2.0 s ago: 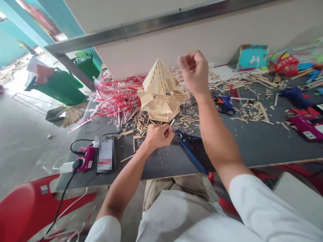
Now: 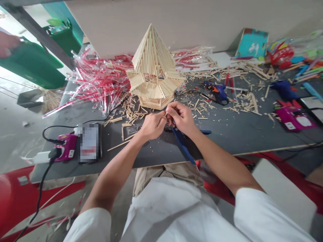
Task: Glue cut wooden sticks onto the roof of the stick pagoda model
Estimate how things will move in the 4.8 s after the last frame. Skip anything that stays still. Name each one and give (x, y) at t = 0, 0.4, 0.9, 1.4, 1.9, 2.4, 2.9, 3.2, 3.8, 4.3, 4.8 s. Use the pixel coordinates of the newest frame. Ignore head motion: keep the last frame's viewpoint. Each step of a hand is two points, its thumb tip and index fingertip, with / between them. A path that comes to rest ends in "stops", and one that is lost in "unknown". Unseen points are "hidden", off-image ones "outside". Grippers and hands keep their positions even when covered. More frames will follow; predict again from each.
blue-handled cutting pliers: (179, 137) (179, 137) (180, 134) (184, 126) (180, 124) (178, 124) stops
small bunch of short wooden sticks: (166, 114) (169, 112) (167, 107) (170, 107) (171, 112) (170, 113) stops
right hand: (167, 108)/(168, 113) (171, 106)/(172, 110) (176, 142)/(184, 123) (189, 132)/(188, 125) (187, 130)/(180, 130) (184, 128)/(178, 128) (182, 129)/(177, 127) (181, 130)/(176, 126) (183, 130)/(177, 127) (182, 130)/(176, 127) (182, 130)/(178, 136)

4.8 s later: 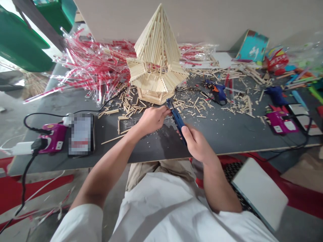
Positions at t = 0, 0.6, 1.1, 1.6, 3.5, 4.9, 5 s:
blue-handled cutting pliers: (178, 119) (178, 118) (184, 138) (182, 136) (199, 123) (203, 120) (203, 120)
blue hot glue gun with orange trigger: (219, 91) (219, 91) (219, 91) (219, 91) (219, 91) (221, 58) (209, 63)
small bunch of short wooden sticks: (169, 109) (169, 109) hidden hidden hidden (88, 41) (92, 44)
left hand: (167, 112)/(167, 116) (166, 112)/(167, 116) (170, 129)/(169, 137) (166, 135)/(164, 140) (177, 109)/(177, 108) (99, 43)/(111, 62) (102, 49)/(113, 61)
right hand: (183, 126)/(177, 133) (181, 127)/(178, 135) (187, 140)/(189, 158) (187, 138)/(194, 151) (197, 131)/(211, 119) (197, 66)/(216, 62) (188, 71)/(204, 70)

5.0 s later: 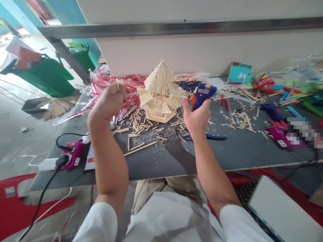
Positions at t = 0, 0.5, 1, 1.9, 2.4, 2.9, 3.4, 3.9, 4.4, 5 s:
blue hot glue gun with orange trigger: (202, 93) (199, 99) (193, 98) stops
small bunch of short wooden sticks: (118, 86) (121, 87) (121, 81) (127, 82) (126, 83) (127, 83) (128, 84) stops
left hand: (124, 88)/(130, 95) (127, 90)/(131, 96) (130, 84)/(134, 90) (135, 87)/(135, 91) (134, 86)/(135, 92) (134, 87)/(134, 92) (135, 88)/(135, 93) stops
right hand: (186, 99)/(199, 97) (187, 106)/(195, 104) (185, 106)/(191, 103) (184, 106)/(191, 102) (184, 106)/(190, 103) (184, 106)/(190, 103) (184, 106)/(189, 103) (184, 106)/(190, 102) (185, 106)/(189, 104) (186, 107)/(190, 105)

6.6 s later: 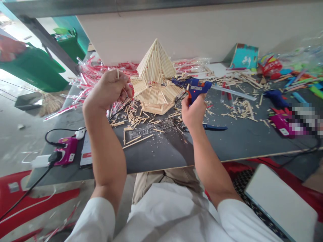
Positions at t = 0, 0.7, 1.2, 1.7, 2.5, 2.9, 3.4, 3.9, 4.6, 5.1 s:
blue hot glue gun with orange trigger: (197, 87) (198, 88) (200, 88) (205, 86) (196, 87) (194, 87) (195, 87) (212, 103) (211, 111) (211, 111)
small bunch of short wooden sticks: (118, 74) (117, 75) (117, 75) (117, 75) (119, 75) (119, 76) (120, 76) (131, 82) (141, 78) (138, 74)
left hand: (127, 78)/(126, 84) (127, 78)/(126, 85) (126, 79)/(126, 86) (127, 79)/(126, 86) (130, 79)/(128, 88) (130, 79)/(128, 88) (131, 81)/(128, 89) (141, 89)/(138, 95) (152, 90)/(144, 87) (146, 80)/(149, 82)
right hand: (187, 98)/(191, 94) (189, 98)/(193, 94) (190, 99)/(194, 95) (192, 97)/(198, 94) (187, 96)/(190, 94) (187, 96)/(190, 92) (190, 97)/(195, 90) (203, 106)/(212, 102) (148, 96)/(146, 87) (169, 82)/(169, 68)

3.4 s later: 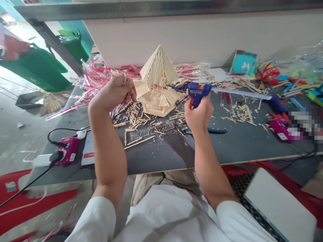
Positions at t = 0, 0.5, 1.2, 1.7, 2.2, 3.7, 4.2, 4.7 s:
blue hot glue gun with orange trigger: (196, 91) (213, 107) (212, 114) stops
small bunch of short wooden sticks: (125, 79) (135, 85) (145, 81) (142, 78) (146, 79) hidden (149, 88) (150, 88)
left hand: (135, 83)/(132, 91) (145, 92)/(141, 98) (156, 93)/(148, 90) (150, 84)/(152, 86) (162, 86)/(158, 95) unknown
right hand: (192, 100)/(196, 94) (203, 109)/(213, 106) (151, 99)/(150, 90) (171, 85)/(172, 73) (158, 93)/(157, 80) (175, 100)/(177, 98) (186, 98)/(186, 95) (182, 106)/(182, 105)

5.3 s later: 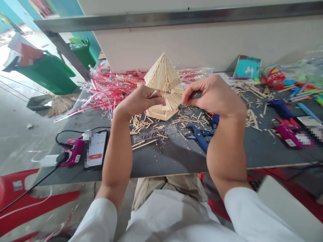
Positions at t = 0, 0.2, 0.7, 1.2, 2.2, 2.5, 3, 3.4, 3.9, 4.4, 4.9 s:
small bunch of short wooden sticks: (153, 93) (154, 93) (154, 93) (153, 92) (154, 87) (152, 82) (155, 83) (156, 84) (163, 83) (165, 84) (166, 84)
left hand: (165, 102)/(161, 107) (166, 103)/(160, 108) (166, 102)/(162, 107) (165, 99)/(156, 106) (161, 91)/(164, 96) (160, 89)/(161, 92) (159, 90)/(161, 89) (159, 89)/(161, 89) (159, 89)/(164, 83) stops
right hand: (184, 103)/(183, 104) (184, 110)/(180, 111) (173, 109)/(172, 96) (163, 105)/(162, 96) (173, 90)/(166, 83) (172, 91)/(166, 84) (171, 91)/(167, 85) (171, 91)/(166, 85) (169, 91)/(167, 83) (169, 91)/(167, 84) (169, 93)/(168, 78)

